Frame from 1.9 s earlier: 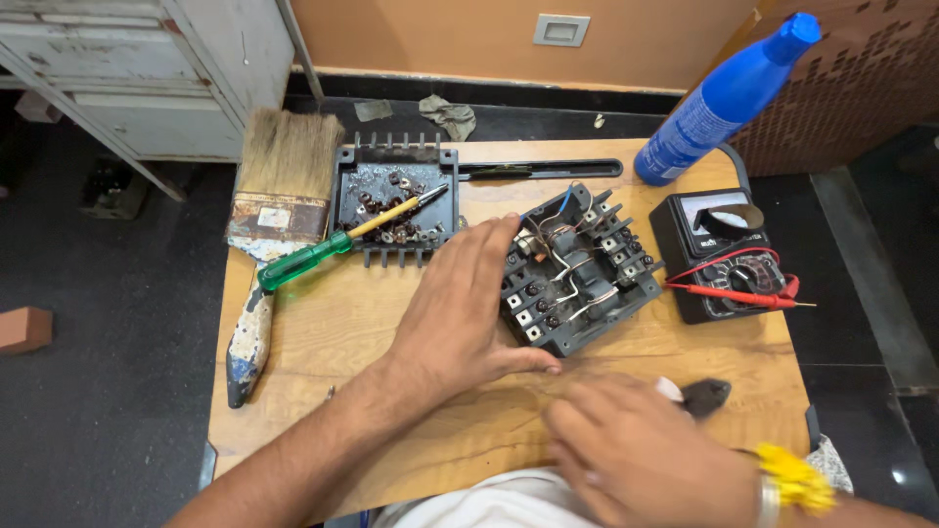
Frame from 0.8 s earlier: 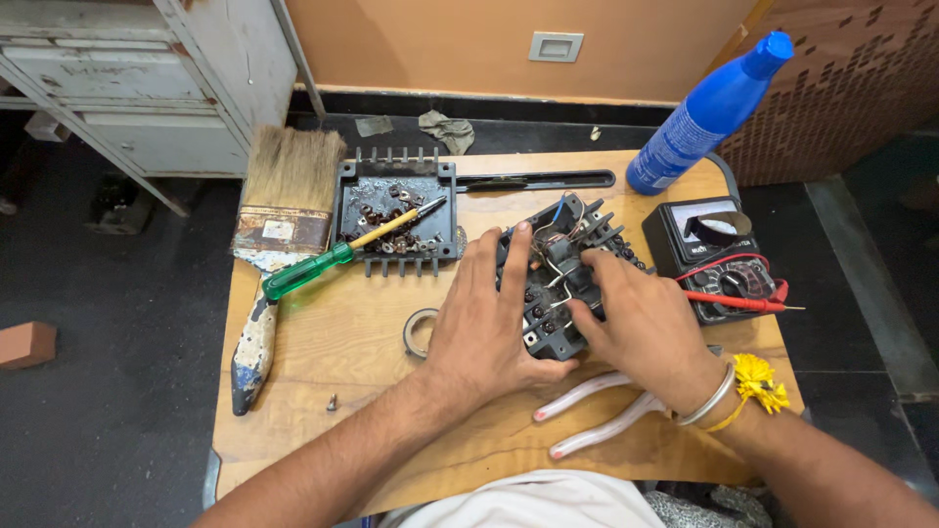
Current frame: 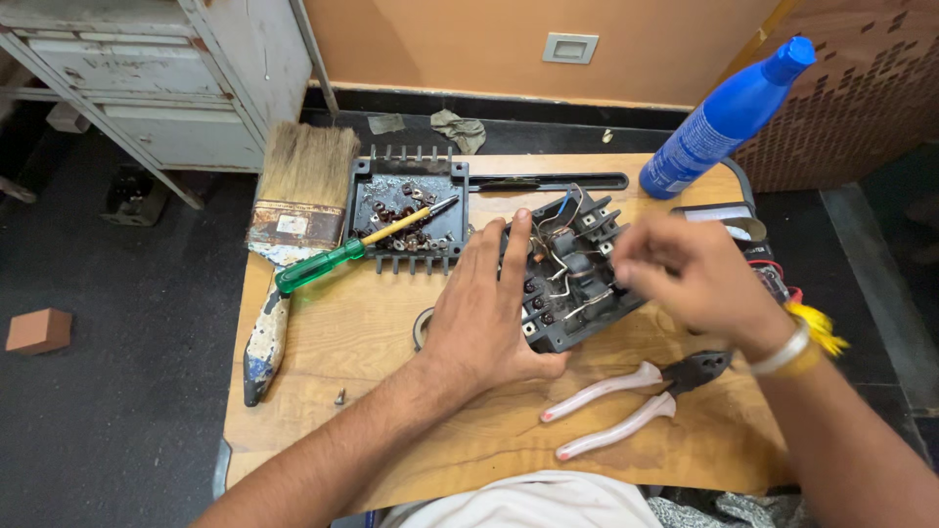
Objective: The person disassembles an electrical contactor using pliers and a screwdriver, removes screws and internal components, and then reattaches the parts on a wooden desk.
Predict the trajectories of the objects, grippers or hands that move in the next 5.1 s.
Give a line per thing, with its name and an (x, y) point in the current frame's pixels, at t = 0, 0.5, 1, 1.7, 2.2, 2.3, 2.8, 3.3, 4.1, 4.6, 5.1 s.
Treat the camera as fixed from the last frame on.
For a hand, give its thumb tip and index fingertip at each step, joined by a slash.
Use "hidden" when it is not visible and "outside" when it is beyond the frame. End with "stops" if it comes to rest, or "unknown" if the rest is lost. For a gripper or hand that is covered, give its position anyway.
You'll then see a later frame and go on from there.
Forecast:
black electrical contactor housing: (577, 271) (580, 268) (588, 275) (571, 246) (657, 185) (661, 175) (602, 219) (635, 202) (628, 135) (481, 120) (364, 146)
left hand: (560, 361)/(514, 210) (571, 364)/(521, 201) (579, 361)/(572, 213) (558, 334)/(523, 219) (529, 235)/(467, 115) (525, 192)/(505, 147) (489, 144)/(527, 184) (567, 229)/(523, 144) (525, 151)/(480, 60) (379, 113)/(352, 42) (280, 171)/(292, 117)
right hand: (615, 268)/(615, 252) (674, 276)/(676, 253) (690, 299)/(687, 286) (626, 287)/(604, 248) (678, 249)/(721, 198) (674, 248)/(731, 188) (652, 279)/(682, 215) (658, 291)/(634, 297) (915, 164)/(890, 113) (693, 324)/(659, 308) (583, 296)/(579, 283)

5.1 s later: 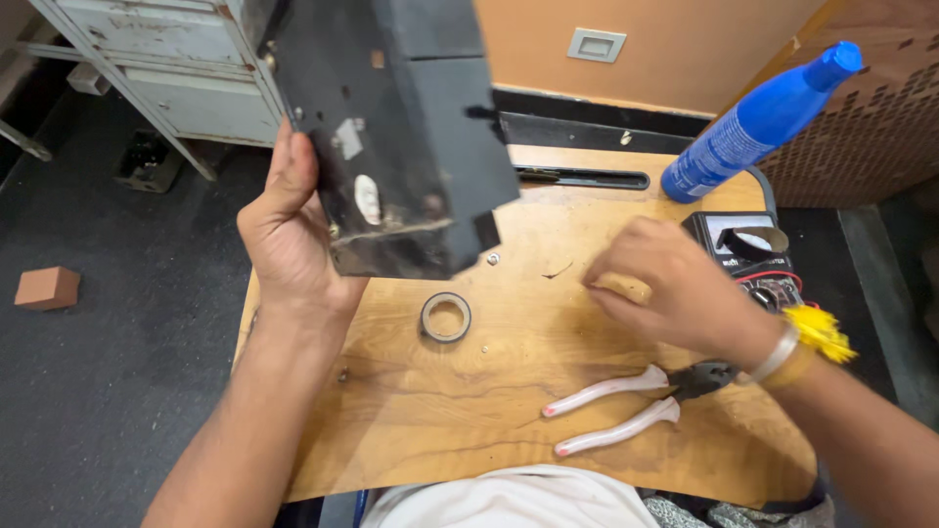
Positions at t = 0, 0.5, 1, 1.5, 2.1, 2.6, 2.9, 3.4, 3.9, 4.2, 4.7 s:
black electrical contactor housing: (389, 125) (158, 146) (264, 172) (519, 184) (715, 169) (444, 117) (444, 152) (574, 309) (626, 244) (630, 233) (629, 226)
left hand: (302, 143)/(318, 89) (178, 180)/(216, 122) (263, 193)/(295, 164) (441, 179)/(432, 121) (649, 140)/(600, 46) (396, 133)/(310, 2) (392, 249)/(385, 190) (539, 403)/(553, 388) (484, 306)/(490, 288) (506, 263)/(506, 221) (519, 214)/(519, 201)
right hand: (597, 299)/(594, 286) (497, 265)/(500, 259) (464, 227)/(470, 213) (692, 178)/(671, 95) (820, 161)/(780, 94) (771, 166)/(748, 158) (743, 148)/(719, 149) (657, 270)/(620, 244) (721, 246)/(724, 197) (719, 246)/(740, 201) (651, 266)/(711, 261)

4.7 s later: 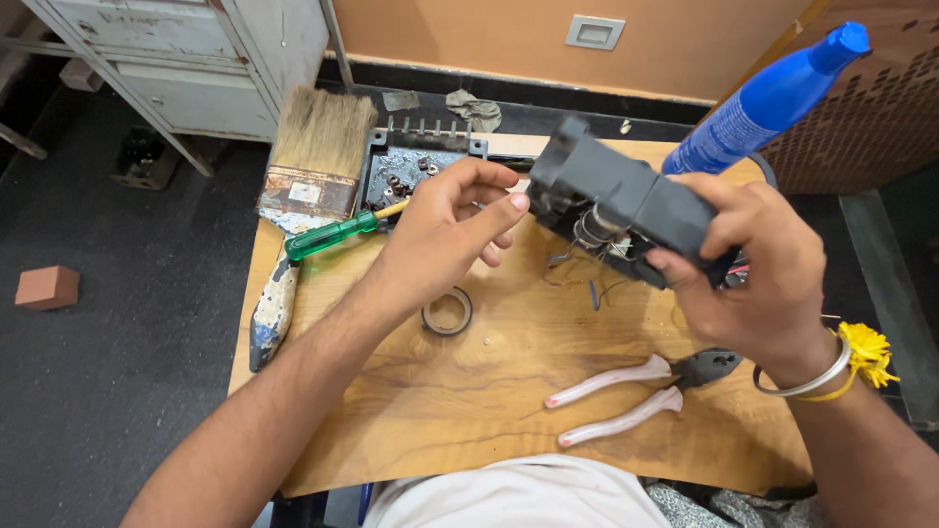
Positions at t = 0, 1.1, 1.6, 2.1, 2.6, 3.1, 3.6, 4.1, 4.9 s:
black electrical contactor housing: (631, 208) (589, 236) (579, 250) (586, 263) stops
green-handled screwdriver: (370, 219) (370, 219) (370, 219) (370, 219) (367, 217) (535, 226) (756, 140) (723, 158) (720, 159)
left hand: (519, 200)/(517, 187) (520, 246)/(513, 196) (515, 253)/(501, 199) (447, 213)/(452, 187) (345, 247)/(333, 226) (495, 259)/(507, 210) (595, 317)/(542, 187) (583, 332)/(540, 219) (558, 274)/(516, 197)
right hand: (653, 249)/(716, 242) (593, 341)/(600, 344) (642, 361)/(610, 339) (637, 434)/(614, 396) (638, 397)/(627, 374) (587, 304)/(628, 202) (806, 97)/(778, 113) (803, 112)/(739, 159) (879, 77)/(746, 154)

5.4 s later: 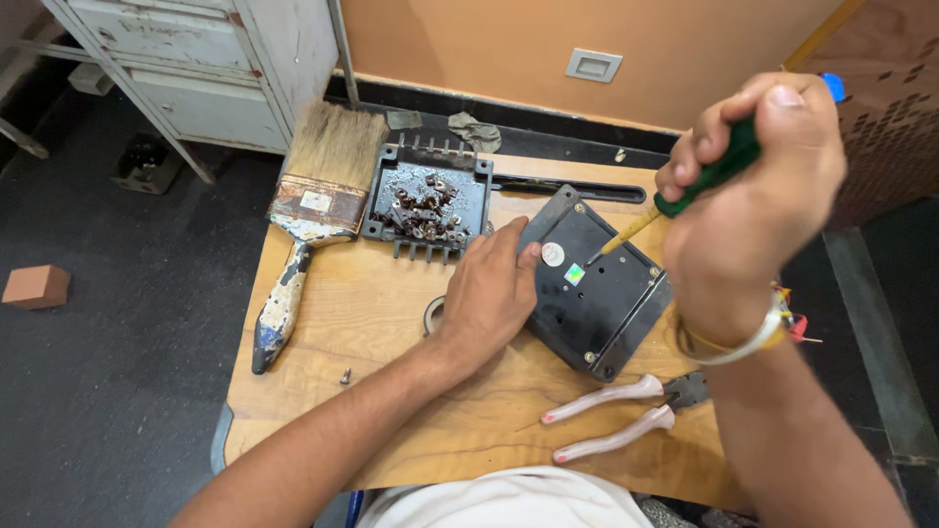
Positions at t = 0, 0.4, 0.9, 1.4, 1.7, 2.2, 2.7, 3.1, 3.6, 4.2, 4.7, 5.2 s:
green-handled screwdriver: (675, 201) (655, 204) (646, 195) (669, 211) (675, 202) (669, 192) (675, 195) (680, 193) (667, 198) (670, 195) (680, 203) (684, 207)
left hand: (536, 249)/(522, 220) (531, 245)/(522, 219) (535, 247)/(527, 221) (534, 246)/(525, 218) (533, 246)/(524, 218) (535, 249)/(526, 220) (594, 246)/(601, 228) (634, 251)/(645, 219) (643, 249)/(625, 231) (647, 258)/(626, 229) (581, 272)/(582, 258) (584, 273)/(579, 256)
right hand: (779, 108)/(733, 134) (767, 89)/(715, 130) (684, 101)/(701, 169) (799, 57)/(779, 137) (705, 120)/(723, 156) (726, 175)/(719, 152) (693, 147)/(726, 125) (727, 189)/(725, 138) (702, 173)/(725, 141) (703, 189)/(711, 128) (696, 196)/(709, 138) (744, 201)/(733, 158)

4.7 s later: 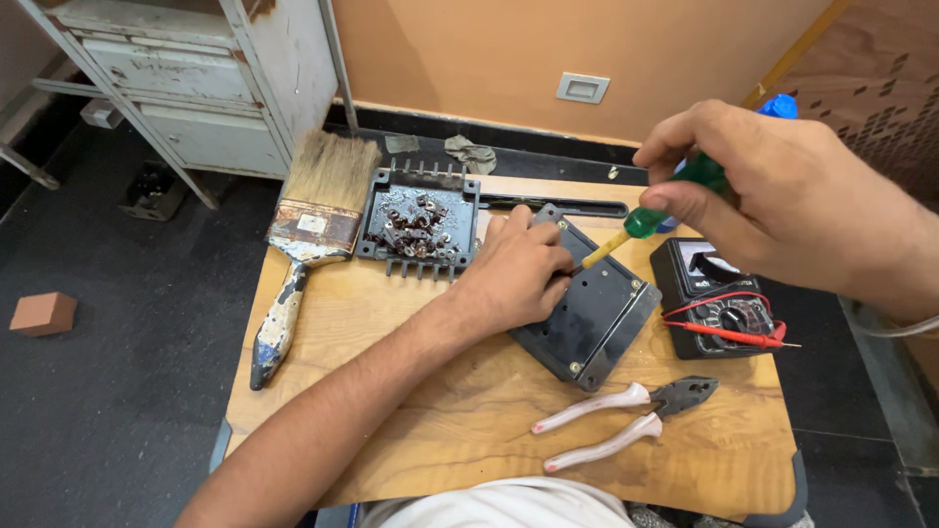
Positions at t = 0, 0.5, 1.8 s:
black electrical contactor housing: (580, 301) (579, 298) (559, 298)
green-handled screwdriver: (648, 216) (650, 220) (702, 221)
left hand: (565, 284)/(566, 271) (568, 285)/(563, 269) (443, 354)/(431, 294)
right hand: (660, 209)/(668, 156) (701, 212)/(686, 174) (761, 206)/(742, 173)

